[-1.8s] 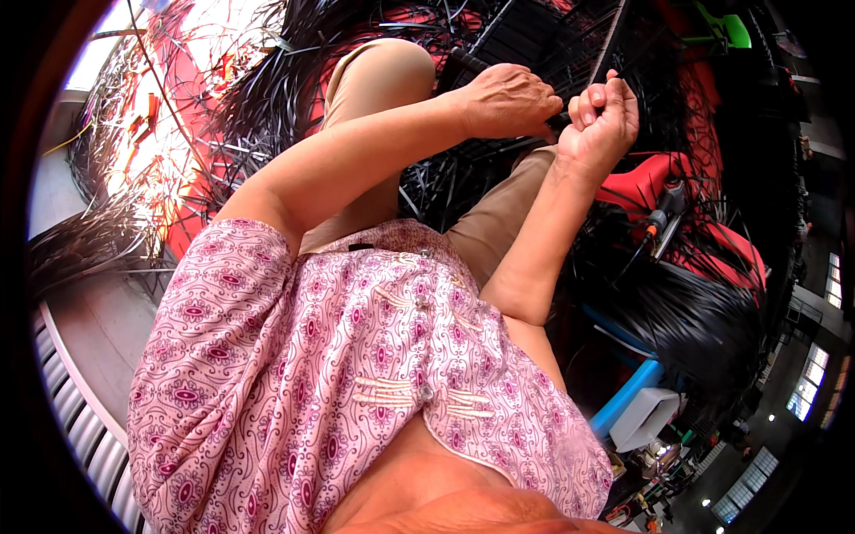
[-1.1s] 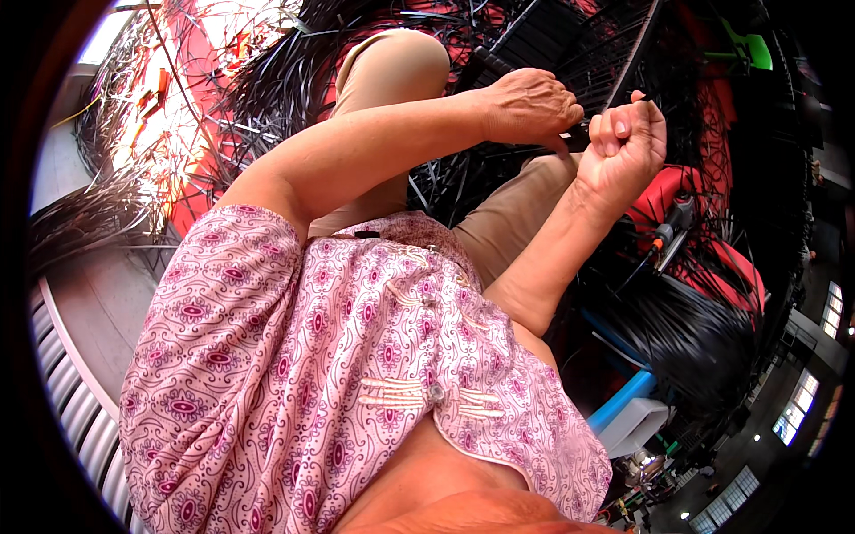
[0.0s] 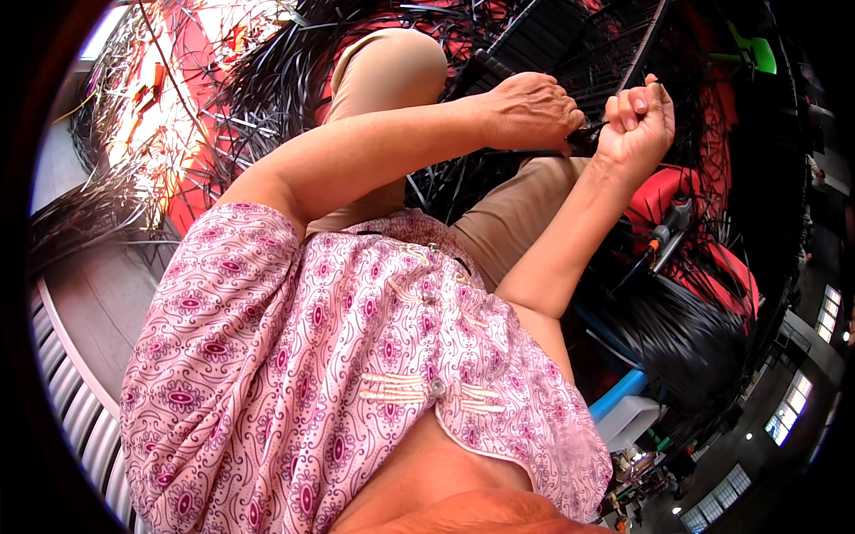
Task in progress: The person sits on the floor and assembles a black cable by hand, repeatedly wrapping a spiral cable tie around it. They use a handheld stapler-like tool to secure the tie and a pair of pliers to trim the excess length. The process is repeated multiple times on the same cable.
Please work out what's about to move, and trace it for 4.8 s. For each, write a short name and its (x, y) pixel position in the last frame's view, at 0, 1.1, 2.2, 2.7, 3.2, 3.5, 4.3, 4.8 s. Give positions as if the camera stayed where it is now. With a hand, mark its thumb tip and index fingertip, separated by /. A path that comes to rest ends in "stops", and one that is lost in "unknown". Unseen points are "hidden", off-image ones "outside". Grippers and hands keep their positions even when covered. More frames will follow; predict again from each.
black woven wicker rack frame: (561, 56) (567, 78) (557, 92) (558, 84) (563, 86) (554, 93) (553, 98) (550, 107)
black plastic rattan strip: (592, 128) (596, 136) (599, 141) (613, 126) (612, 136) (616, 158) (613, 151) (604, 124)
left hand: (565, 137)/(554, 128) (579, 147)/(588, 127) (592, 154)/(592, 131) (594, 152)/(597, 124) (590, 160)/(605, 141) (585, 151)/(601, 131) (579, 150)/(597, 132) (591, 154)/(585, 115)
right hand: (656, 84)/(651, 75) (633, 77)/(651, 74) (622, 144)/(611, 143) (619, 115)/(623, 112) (612, 105)/(630, 96) (616, 167)/(630, 162) (619, 155)/(620, 156) (603, 117)/(610, 116)

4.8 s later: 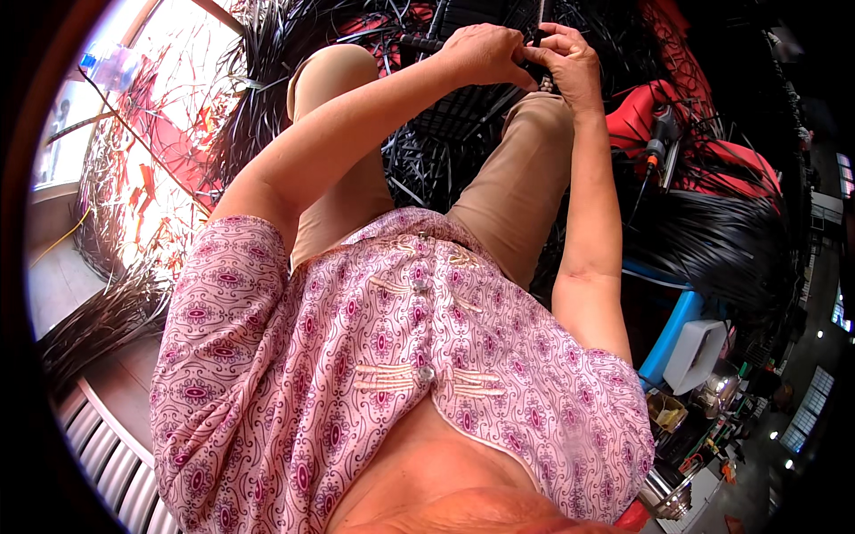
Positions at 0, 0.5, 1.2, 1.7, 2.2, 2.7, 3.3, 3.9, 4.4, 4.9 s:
black woven wicker rack frame: (474, 64) (470, 63) (476, 63) (473, 62) (469, 43) (507, 63) (525, 56) (519, 56) (521, 48) (511, 33)
gray pneumatic staple gun: (664, 136) (664, 136) (664, 136) (664, 136) (664, 136) (664, 136) (664, 136) (664, 136) (666, 127) (683, 151)
black plastic rattan strip: (530, 56) (534, 54) (551, 75) (530, 82) (519, 65) (524, 74) (506, 67) (506, 67) (509, 79) (530, 75)
left hand: (531, 87)/(511, 57) (532, 84)/(526, 55) (531, 86)/(530, 59) (548, 78)/(529, 72) (519, 84)/(520, 65) (518, 75)/(521, 62) (495, 63)/(489, 55) (493, 67)/(490, 58) (500, 83)/(497, 73) (524, 78)/(519, 74)
right hand: (526, 50)/(533, 47) (524, 44)/(531, 40) (564, 83)/(588, 74) (525, 94)/(535, 90) (528, 72)/(533, 65) (598, 137)/(617, 126) (665, 303)/(676, 306) (645, 207)/(661, 208) (649, 132)/(667, 140) (676, 151)/(687, 147)

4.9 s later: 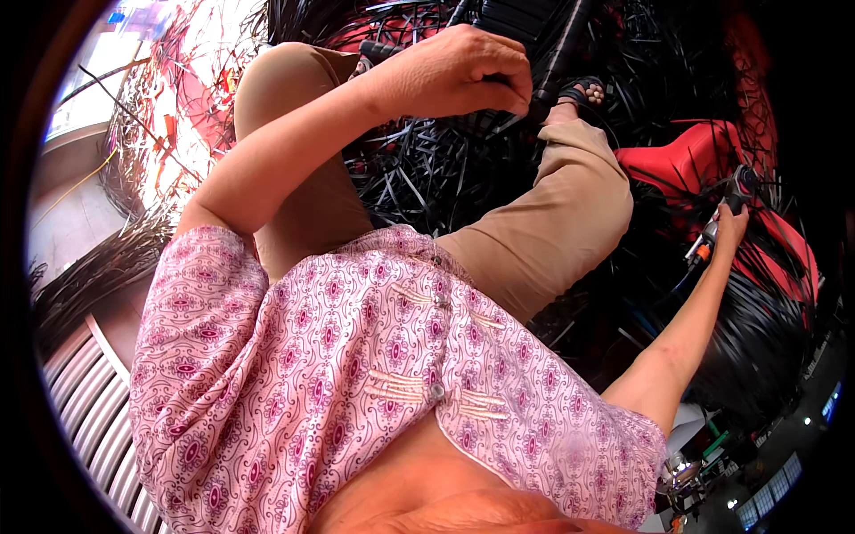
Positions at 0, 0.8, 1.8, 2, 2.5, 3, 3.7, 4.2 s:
black woven wicker rack frame: (514, 40) (494, 76) (489, 79) (489, 79) (504, 41) (514, 50) (526, 41) (489, 79)
gray pneumatic staple gun: (728, 203) (531, 203) (528, 186) (545, 198) (717, 213) (715, 175) (708, 196) (708, 196)
black plastic rattan strip: (533, 101) (553, 98) (556, 97) (558, 100) (540, 103) (539, 122) (540, 94) (536, 98)
left hand: (522, 107)/(519, 98) (546, 92)/(549, 82) (557, 95)/(559, 84) (556, 97)/(556, 85) (526, 111)/(537, 79) (521, 125)/(529, 108) (515, 92)/(526, 93) (513, 89)/(515, 46)
right hand: (720, 201)/(734, 198) (530, 227)/(566, 195) (536, 221)/(557, 186) (536, 222)/(580, 198) (711, 208)/(718, 211) (696, 172)/(718, 186) (687, 407)/(688, 412) (688, 425)/(680, 433)

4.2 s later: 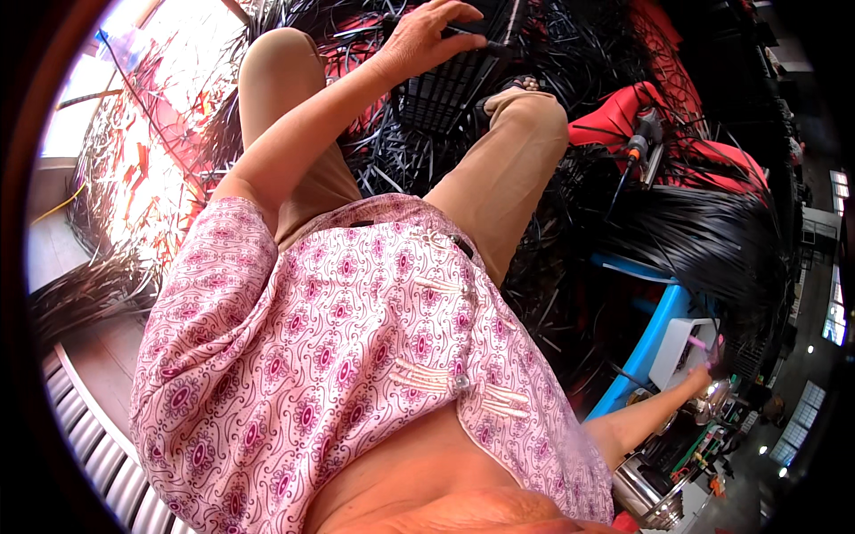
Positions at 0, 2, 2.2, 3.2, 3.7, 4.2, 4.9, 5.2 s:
black woven wicker rack frame: (457, 60) (453, 56) (453, 56) (438, 67) (432, 55) (425, 43) (456, 58) (459, 63)
purple-handled cutting pliers: (708, 350) (534, 72) (537, 71) hidden hidden hidden hidden hidden
black plastic rattan strip: hidden hidden hidden hidden hidden (460, 133) (482, 148) (535, 145)
left hand: (481, 41)/(479, 17) (514, 148)/(511, 182) (513, 148)/(510, 181) outside unknown
right hand: (703, 364)/(698, 376) (549, 87)/(555, 58) (547, 86)/(558, 60) (719, 314)/(720, 337) (493, 101)/(493, 102) (462, 118)/(459, 120) (463, 113)/(454, 123) (521, 66)/(506, 79)

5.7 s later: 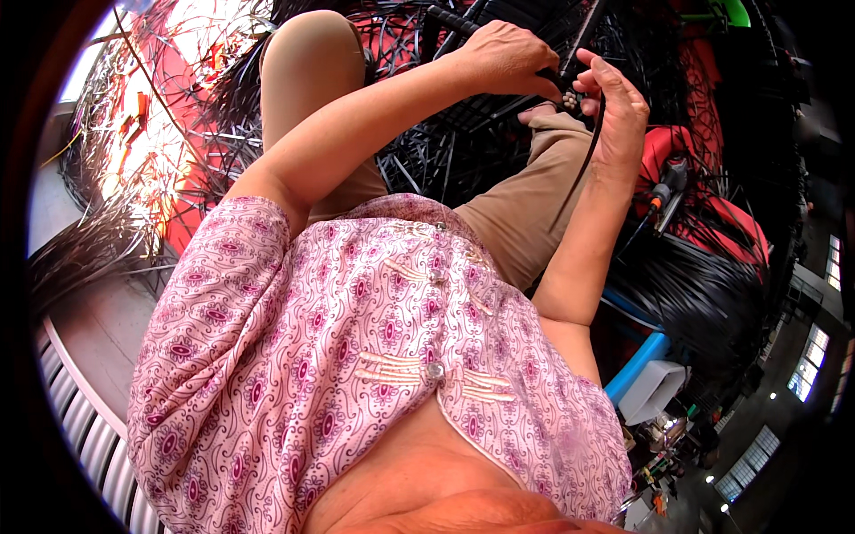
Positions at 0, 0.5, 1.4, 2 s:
black woven wicker rack frame: (501, 60) (507, 68) (519, 73) (519, 73)
black plastic rattan strip: (593, 144) (625, 85) (586, 133) (521, 207)
left hand: (556, 98)/(542, 71) (564, 102)/(551, 73) (505, 166)/(498, 171) (463, 239)/(464, 229)
right hand: (602, 58)/(582, 67) (624, 90)/(629, 76) (656, 160)/(639, 113) (561, 131)/(550, 135)

